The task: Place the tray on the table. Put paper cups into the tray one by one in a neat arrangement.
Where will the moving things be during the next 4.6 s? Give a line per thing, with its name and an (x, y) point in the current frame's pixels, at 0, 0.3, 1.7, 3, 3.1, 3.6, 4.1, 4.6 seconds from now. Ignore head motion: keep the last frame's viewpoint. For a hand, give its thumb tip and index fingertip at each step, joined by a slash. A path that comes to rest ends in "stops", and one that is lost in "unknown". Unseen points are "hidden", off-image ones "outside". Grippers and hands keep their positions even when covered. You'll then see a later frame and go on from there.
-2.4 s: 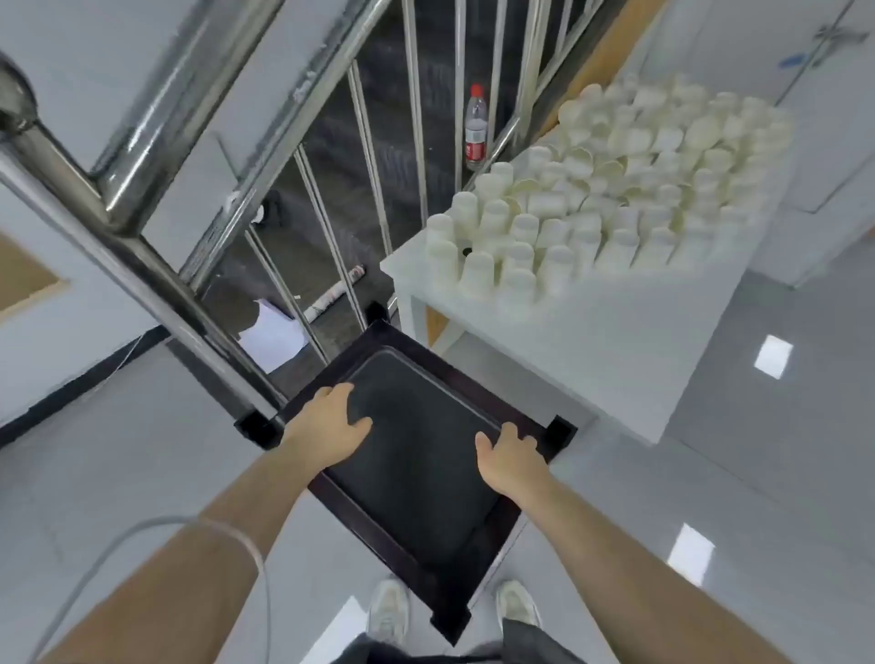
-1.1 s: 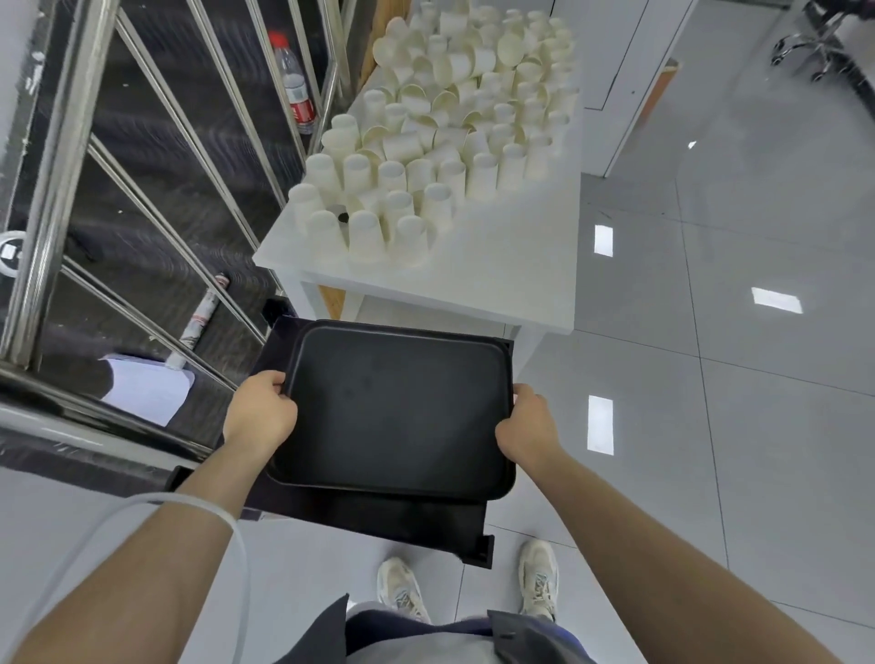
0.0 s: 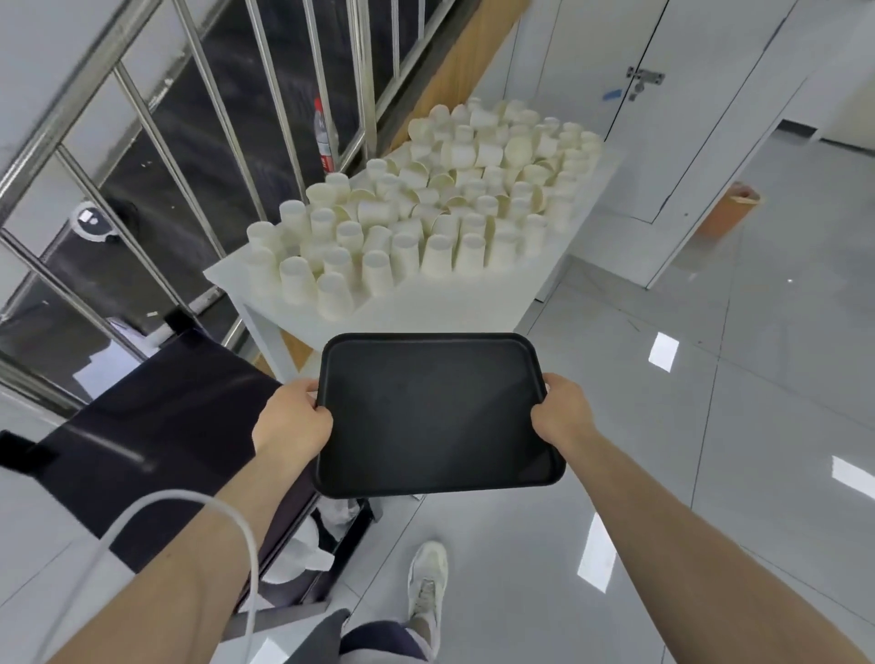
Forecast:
black tray: (437, 413) (452, 363) (439, 355) stops
white paper cup: (335, 294) (335, 294) (335, 294) (335, 294) (335, 294) (338, 290) (334, 294) (367, 283)
left hand: (311, 406)/(322, 380) (348, 361)/(348, 342) (404, 399)/(392, 386) (410, 348)/(376, 342) (415, 339)/(382, 333) (358, 289)/(326, 276) (347, 285)/(319, 269) (378, 280)/(352, 285)
right hand: (547, 408)/(533, 387) (551, 343)/(536, 334) (490, 287)/(473, 291) (474, 271)/(458, 261) (472, 268)/(455, 259) (437, 254)/(423, 250) (401, 251)/(388, 254) (383, 260)/(379, 266)

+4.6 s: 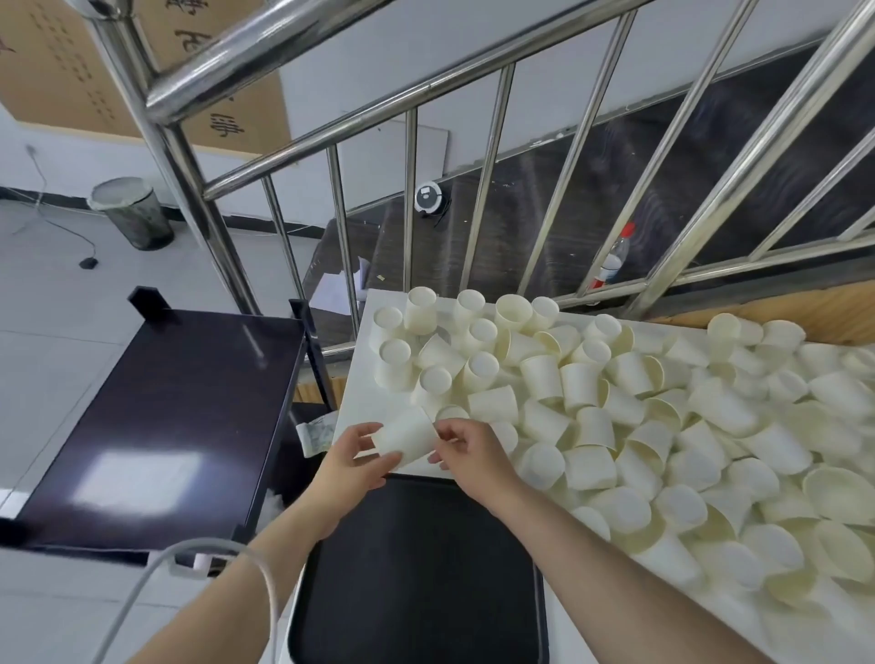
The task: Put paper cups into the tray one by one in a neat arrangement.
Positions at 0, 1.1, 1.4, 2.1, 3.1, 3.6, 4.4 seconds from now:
white paper cup: (405, 437) (371, 427) (391, 424) (364, 425) (372, 421) (361, 479) (363, 505)
white paper cup: (453, 419) (450, 426) (446, 413) (442, 429) (437, 442) (412, 482) (409, 503)
left hand: (399, 451)/(384, 426) (391, 450)/(365, 388) (419, 436)/(395, 375) (447, 454)/(443, 392) (377, 438)/(381, 385) (374, 496)/(370, 430) (378, 525)/(386, 443)
right hand: (434, 438)/(424, 438) (441, 430)/(452, 405) (468, 393)/(468, 397) (464, 424)/(451, 406) (424, 460)/(438, 404) (407, 505)/(403, 439) (421, 522)/(419, 444)

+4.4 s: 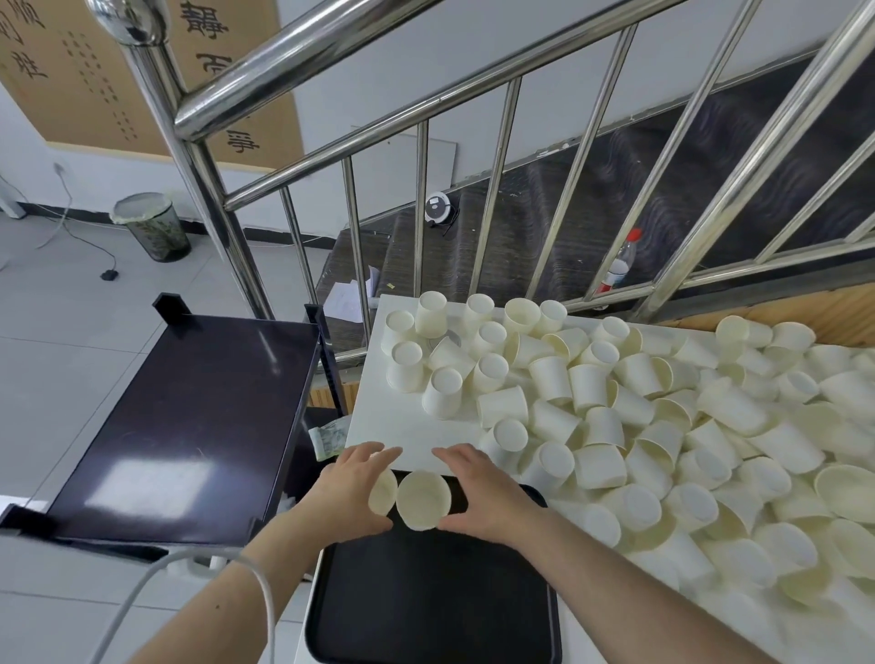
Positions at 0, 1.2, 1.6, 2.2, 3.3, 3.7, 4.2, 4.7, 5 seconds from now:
white paper cup: (505, 442) (486, 432) (493, 427) (431, 424) (435, 429) (459, 429) (485, 495) stops
white paper cup: (502, 407) (502, 407) (502, 407) (504, 407) (494, 420) (507, 434) (524, 505) stops
left hand: (392, 519)/(400, 441) (469, 463)/(453, 402) (494, 447)/(476, 392) (430, 442)/(427, 388) (446, 444)/(439, 388) (471, 446)/(466, 389) (494, 514)/(501, 448) (486, 529)/(495, 460) (501, 505)/(491, 443)
right hand: (435, 516)/(432, 442) (506, 416)/(511, 404) (523, 421)/(506, 426) (520, 414)/(524, 411) (481, 433)/(490, 390) (502, 449)/(498, 397) (520, 523)/(515, 456) (518, 532)/(518, 461) (518, 518)/(519, 447)

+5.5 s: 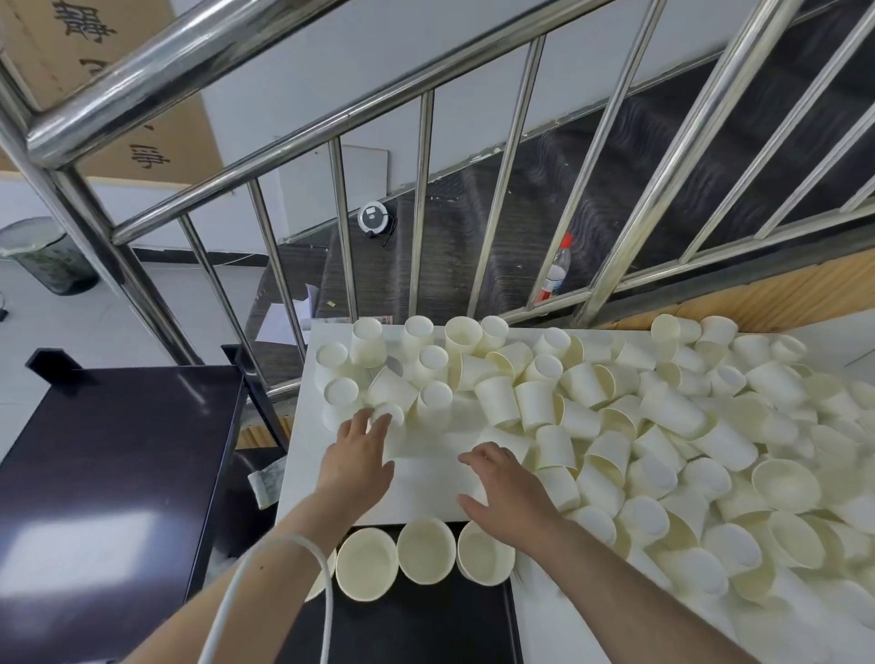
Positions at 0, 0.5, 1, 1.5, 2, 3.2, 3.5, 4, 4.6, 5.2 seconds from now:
white paper cup: (388, 424) (392, 428) (401, 441) (385, 458) (351, 465) (351, 462) (355, 455) (356, 457) (357, 460) (358, 453)
white paper cup: (435, 404) (435, 404) (435, 404) (435, 404) (435, 404) (430, 413) (423, 420) (399, 436) (429, 457) (418, 456)
left hand: (391, 456)/(389, 410) (399, 437)/(398, 399) (391, 458)/(377, 422) (392, 479)/(377, 422) (355, 487)/(339, 426) (372, 475)/(349, 418) (384, 463)/(360, 409) (406, 459)/(383, 404) (375, 473)/(363, 415) (360, 470)/(361, 413)
right hand: (458, 485)/(457, 443) (445, 464)/(443, 437) (427, 451)/(421, 440) (408, 469)/(393, 461) (438, 424)/(446, 389) (424, 417)/(431, 386) (439, 401)/(442, 399) (431, 407)/(428, 416) (451, 447)/(442, 439) (415, 468)/(409, 421)

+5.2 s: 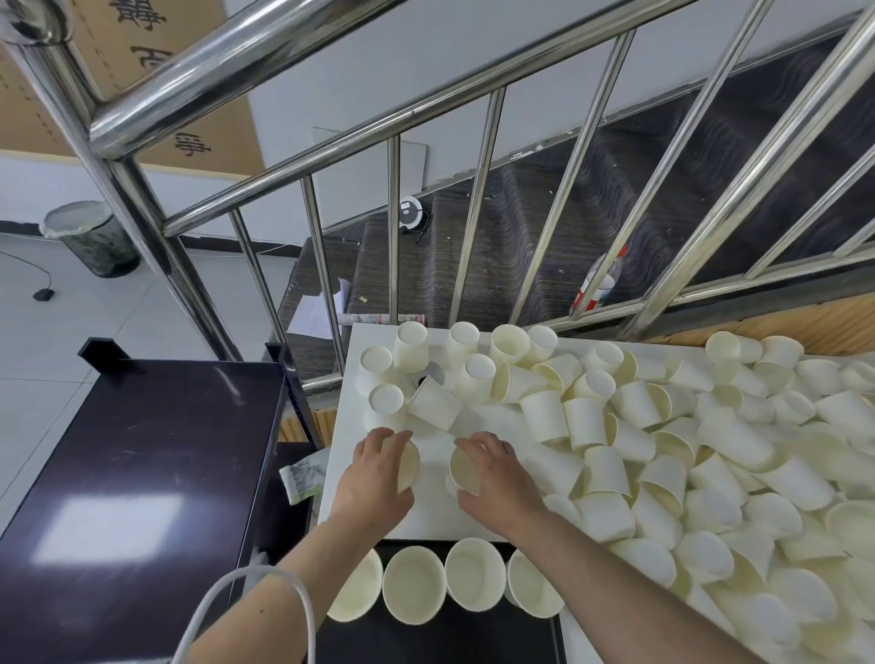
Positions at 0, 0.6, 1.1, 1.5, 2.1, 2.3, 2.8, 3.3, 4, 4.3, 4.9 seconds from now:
white paper cup: (403, 464) (391, 487) (365, 632) (351, 653) (350, 627) stops
white paper cup: (465, 471) (471, 497) (449, 634) (428, 647) (413, 625) stops
white paper cup: (435, 404) (435, 404) (435, 404) (435, 404) (435, 404) (435, 404) (435, 404) (435, 404) (433, 403) (431, 404) (434, 466)
left hand: (407, 483)/(408, 424) (412, 540)/(395, 461) outside/(366, 610) outside/(335, 609) outside/(331, 586) outside/(330, 587) outside/(336, 580) (399, 506)/(382, 449) (384, 476)/(377, 433) (373, 487)/(366, 445) (441, 476)/(398, 430)
right hand: (462, 485)/(456, 434) (460, 546)/(458, 469) outside/(437, 616) outside/(417, 614) outside/(401, 597) outside/(400, 602) outside/(436, 581) (450, 546)/(458, 486) (437, 424)/(453, 376) (433, 422)/(448, 388) (441, 498)/(449, 459)

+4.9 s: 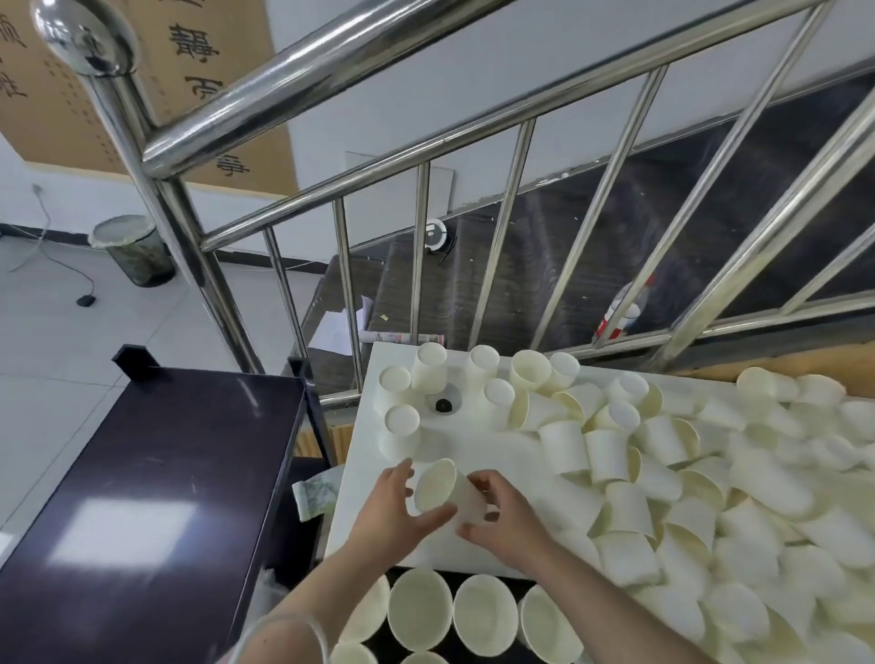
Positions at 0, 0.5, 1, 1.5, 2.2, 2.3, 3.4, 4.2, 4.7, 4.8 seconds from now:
white paper cup: (448, 493) (443, 505) (381, 491) (379, 490) (384, 494) (389, 495) hidden (398, 495) (423, 495) (434, 509)
white paper cup: (401, 431) (401, 431) (401, 431) (400, 427) (427, 446) (439, 453) (438, 482) (449, 486) (488, 481) (504, 491)
left hand: (455, 504)/(413, 452) (445, 529)/(445, 457) (390, 509)/(379, 443) (386, 504)/(376, 441) (391, 514)/(382, 446) (395, 516)/(387, 446) (450, 505)/(436, 433) (406, 513)/(401, 455) (431, 517)/(424, 444) (444, 534)/(439, 455)
right hand: (454, 527)/(464, 486) (460, 495)/(459, 501) (436, 451)/(437, 419) (411, 441)/(401, 420) (421, 452)/(427, 425) (432, 460)/(437, 421) (444, 472)/(443, 459) (437, 511)/(442, 450) (481, 507)/(478, 439) (498, 523)/(494, 448)

